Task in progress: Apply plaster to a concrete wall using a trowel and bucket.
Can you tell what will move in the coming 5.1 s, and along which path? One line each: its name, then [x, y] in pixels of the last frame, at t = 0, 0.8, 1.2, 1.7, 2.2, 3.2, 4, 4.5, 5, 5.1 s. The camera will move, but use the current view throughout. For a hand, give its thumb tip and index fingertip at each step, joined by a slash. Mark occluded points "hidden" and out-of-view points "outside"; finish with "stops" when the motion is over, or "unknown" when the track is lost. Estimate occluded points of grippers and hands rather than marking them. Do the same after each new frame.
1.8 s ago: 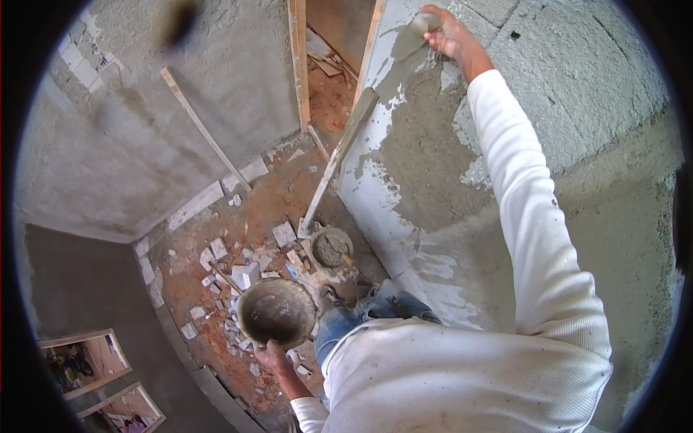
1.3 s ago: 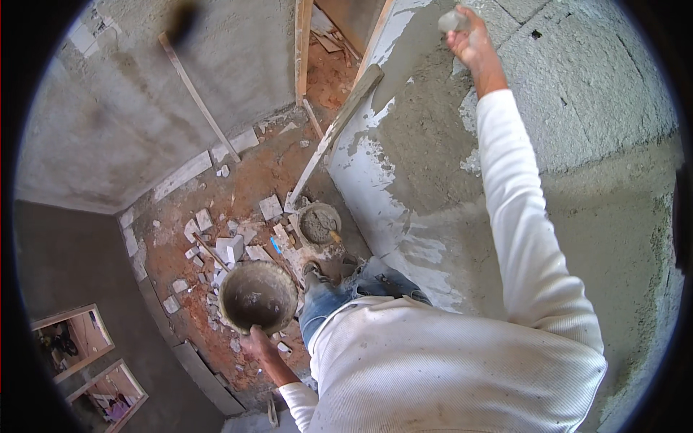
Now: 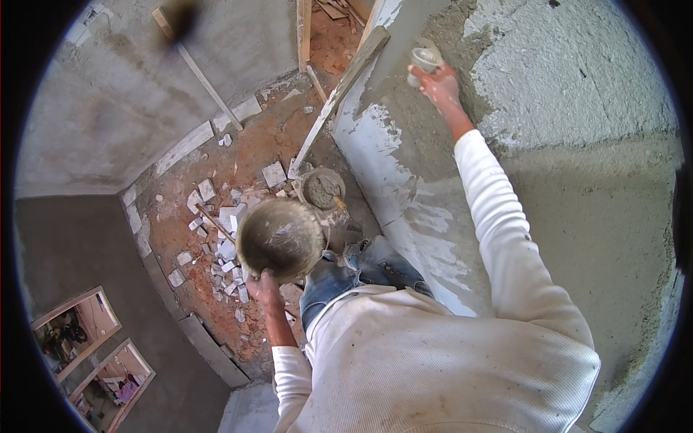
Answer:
cement-stained water bucket: [279, 238] [265, 261] [321, 205] [350, 203] [283, 220] [291, 208] [379, 218] [378, 266] [372, 304] [371, 301]
small plastic cup: [423, 63] [413, 156] [330, 207] [346, 192] [537, 16] [370, 177] hidden hidden hidden hidden
left hand: [270, 269]/[265, 259] [258, 289]/[252, 279] [295, 225]/[296, 214] [316, 220]/[318, 207] [264, 246]/[262, 233] [267, 237]/[253, 234] [346, 224]/[342, 217] [252, 304]/[250, 304] [266, 321]/[263, 326] [265, 321]/[262, 326]
right hand: [408, 70]/[418, 65] [404, 162]/[416, 150] [337, 211]/[340, 194] [340, 211]/[347, 188] [529, 8]/[526, 17] [376, 174]/[375, 165] [410, 229]/[407, 237] [396, 278]/[392, 283] [379, 317]/[378, 321] [375, 316]/[375, 321]

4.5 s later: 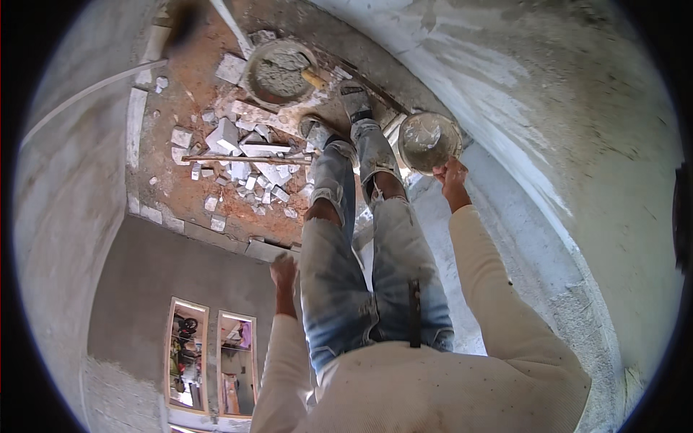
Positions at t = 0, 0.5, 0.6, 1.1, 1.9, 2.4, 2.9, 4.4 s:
cement-stained water bucket: [429, 142] [435, 169] [433, 167] [407, 174] stops
trowel with yellow handle: [306, 75] [306, 75] [306, 75] [326, 64] [318, 94] [325, 102] [360, 209] [318, 69]
left hand: [301, 255]/[300, 254] [324, 265]/[324, 269] [323, 265]/[323, 269] [323, 166]/[325, 166] [302, 121]/[303, 119] [346, 218]/[353, 218] [307, 220]/[308, 217] [432, 308]/[437, 308]
right hand: [458, 157]/[455, 166] [449, 194]/[449, 198] [445, 196]/[446, 201] [330, 85]/[337, 76] [336, 98]/[340, 97] [356, 119]/[363, 114] [481, 266]/[526, 112] [329, 76]/[331, 67]

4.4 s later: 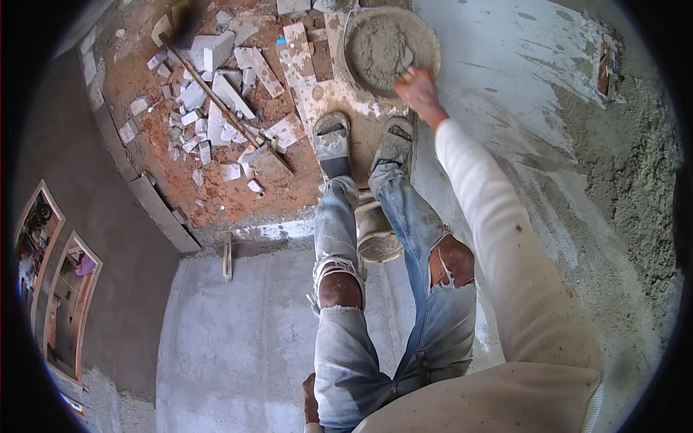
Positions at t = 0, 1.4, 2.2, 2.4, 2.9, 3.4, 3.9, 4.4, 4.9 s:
trowel with yellow handle: [403, 65] [663, 182] [403, 69] [381, 83] [457, 75] hidden hidden hidden hidden
left hand: [316, 377]/[318, 376] [283, 322]/[286, 321] [320, 367]/[323, 365] [315, 365]/[319, 363] [296, 326]/[299, 326] [222, 223]/[229, 216] [305, 295]/[305, 298] [229, 269]/[232, 267] [267, 245]/[268, 239]

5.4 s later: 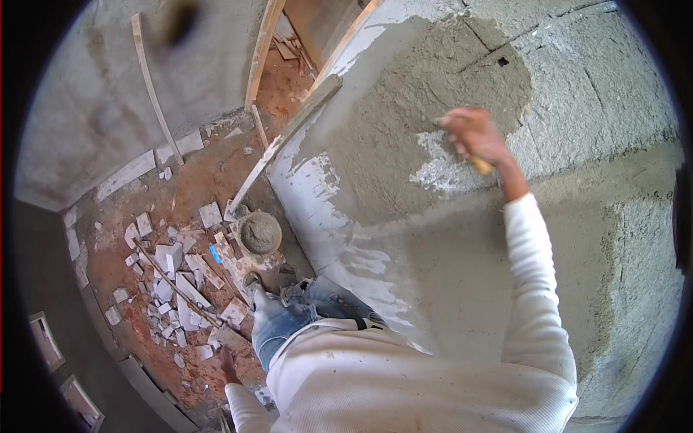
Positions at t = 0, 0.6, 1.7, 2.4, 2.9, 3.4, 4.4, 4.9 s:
bucket of mortar: [260, 233] [260, 233] [260, 233] [260, 233] [258, 235] [257, 239] [273, 254] [208, 301]
trowel with yellow handle: [439, 122] [453, 64] [425, 178] [251, 244] [277, 236] [272, 236] [323, 252] [392, 259]
left hand: [223, 343]/[228, 346] [208, 355]/[210, 354] [231, 365]/[234, 367] [233, 297]/[230, 298] [259, 250]/[247, 250] [247, 257]/[247, 256] [255, 289]/[249, 283] [204, 333]/[199, 324]
right hand: [447, 125]/[443, 127] [459, 69]/[463, 79] [439, 194]/[433, 186] [270, 242]/[265, 237] [287, 242]/[287, 236] [287, 243]/[285, 238] [331, 267]/[338, 265] [427, 256]/[419, 261]

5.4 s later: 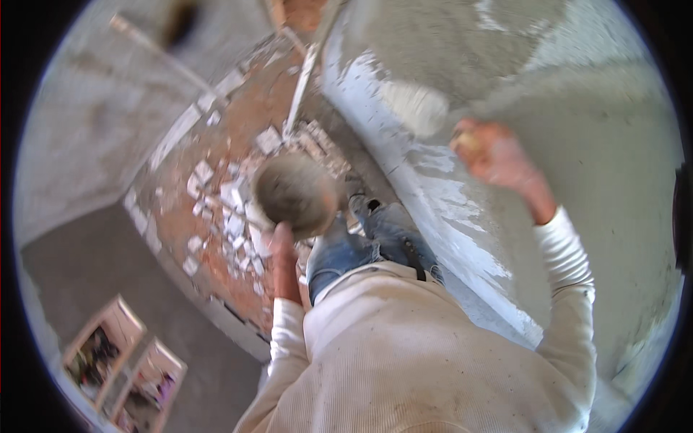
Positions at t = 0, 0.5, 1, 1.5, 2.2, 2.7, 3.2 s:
bucket of mortar: [295, 195] [368, 161] [349, 173] [284, 214] [293, 209] [296, 206] [300, 207]
trowel with yellow handle: [435, 121] [393, 182] [420, 169] [599, 98] [522, 121] [479, 110] [485, 74]
left hand: [303, 219]/[300, 212] [356, 194]/[357, 180] [323, 204]/[318, 191] [272, 248]/[268, 240] [283, 240]/[282, 236] [291, 236]/[293, 232] [294, 240]/[284, 235]
right hand: [474, 148]/[476, 139] [403, 195]/[407, 190] [439, 190]/[448, 181] [595, 128]/[593, 121] [531, 141]/[538, 137] [499, 138]/[502, 137] [498, 96]/[499, 98]

